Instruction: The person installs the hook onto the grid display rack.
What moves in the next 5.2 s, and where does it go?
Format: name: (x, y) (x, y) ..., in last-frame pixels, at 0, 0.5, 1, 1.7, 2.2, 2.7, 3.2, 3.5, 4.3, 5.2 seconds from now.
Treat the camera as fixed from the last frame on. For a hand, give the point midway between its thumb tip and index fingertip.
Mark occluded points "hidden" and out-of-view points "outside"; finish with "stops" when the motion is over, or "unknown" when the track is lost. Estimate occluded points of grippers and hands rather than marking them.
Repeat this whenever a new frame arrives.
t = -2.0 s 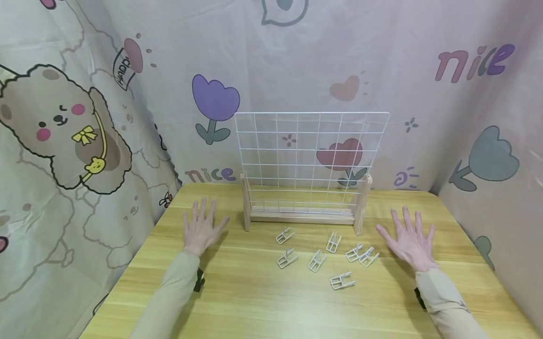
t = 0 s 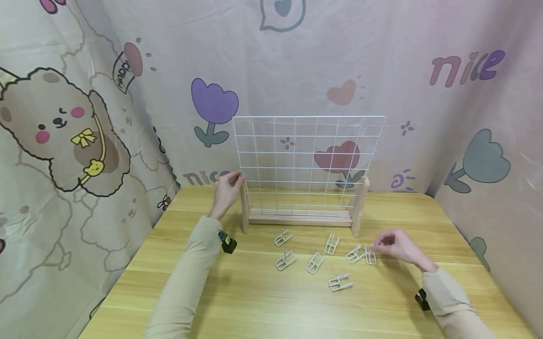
white plastic hook: (356, 254) (362, 250) (362, 250) (361, 250) (357, 258) (358, 257) (359, 253) (358, 250) (355, 231) (359, 213)
right hand: (371, 251) (374, 248) (370, 247) (360, 247) (355, 255) (353, 259) (353, 257) (352, 252) (349, 235) (355, 219)

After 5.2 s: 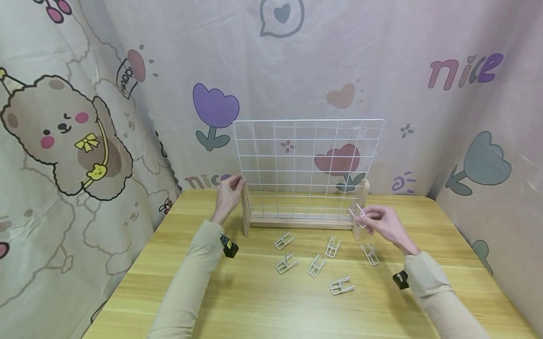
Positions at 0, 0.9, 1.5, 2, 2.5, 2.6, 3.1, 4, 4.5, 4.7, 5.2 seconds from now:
white plastic hook: (359, 216) (354, 182) (354, 163) (352, 151) (351, 146) (351, 146) (350, 147) (349, 150) stops
right hand: (355, 221) (352, 189) (350, 169) (349, 156) (347, 152) (347, 152) (347, 152) (345, 156) stops

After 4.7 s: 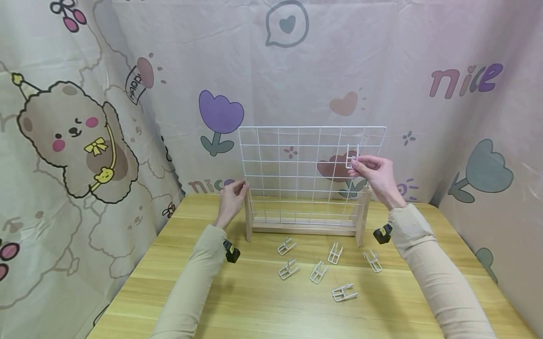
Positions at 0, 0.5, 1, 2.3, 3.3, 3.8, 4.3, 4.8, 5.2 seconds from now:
right hand: (349, 162) (348, 165) (348, 173) (376, 229) (373, 255) (370, 260) stops

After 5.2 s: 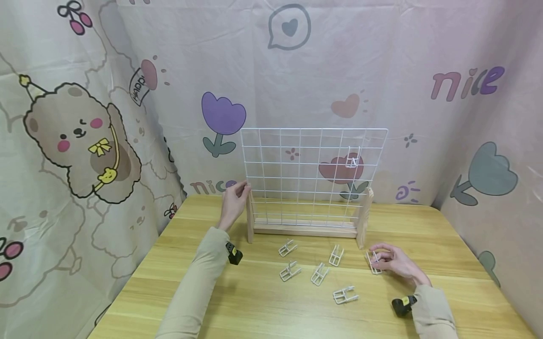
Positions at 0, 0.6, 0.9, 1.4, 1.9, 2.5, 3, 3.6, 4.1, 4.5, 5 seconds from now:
white plastic hook: (374, 262) (375, 257) (373, 255) (374, 249) (376, 242) (373, 235) (365, 227) (354, 216) (346, 199) (338, 188) (325, 171)
right hand: (368, 262) (370, 257) (370, 255) (372, 253) (374, 248) (370, 240) (361, 232) (350, 220) (342, 204) (333, 191) (321, 175)

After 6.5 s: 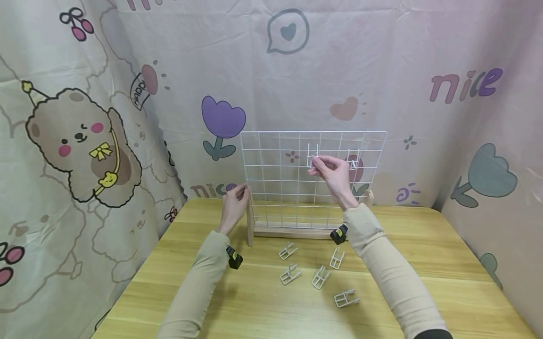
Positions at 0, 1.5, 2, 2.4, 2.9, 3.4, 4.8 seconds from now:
right hand: (308, 159) (309, 166) (310, 173) (314, 185) (324, 217) (338, 256) (343, 294)

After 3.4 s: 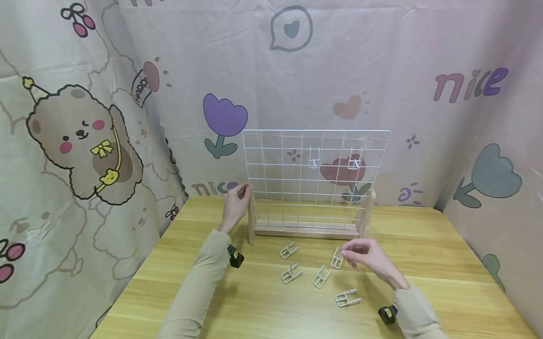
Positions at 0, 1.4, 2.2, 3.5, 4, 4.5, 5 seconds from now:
white plastic hook: (347, 299) (345, 294) (352, 276) stops
right hand: (340, 256) (345, 294) (352, 272) (350, 277) (351, 279) stops

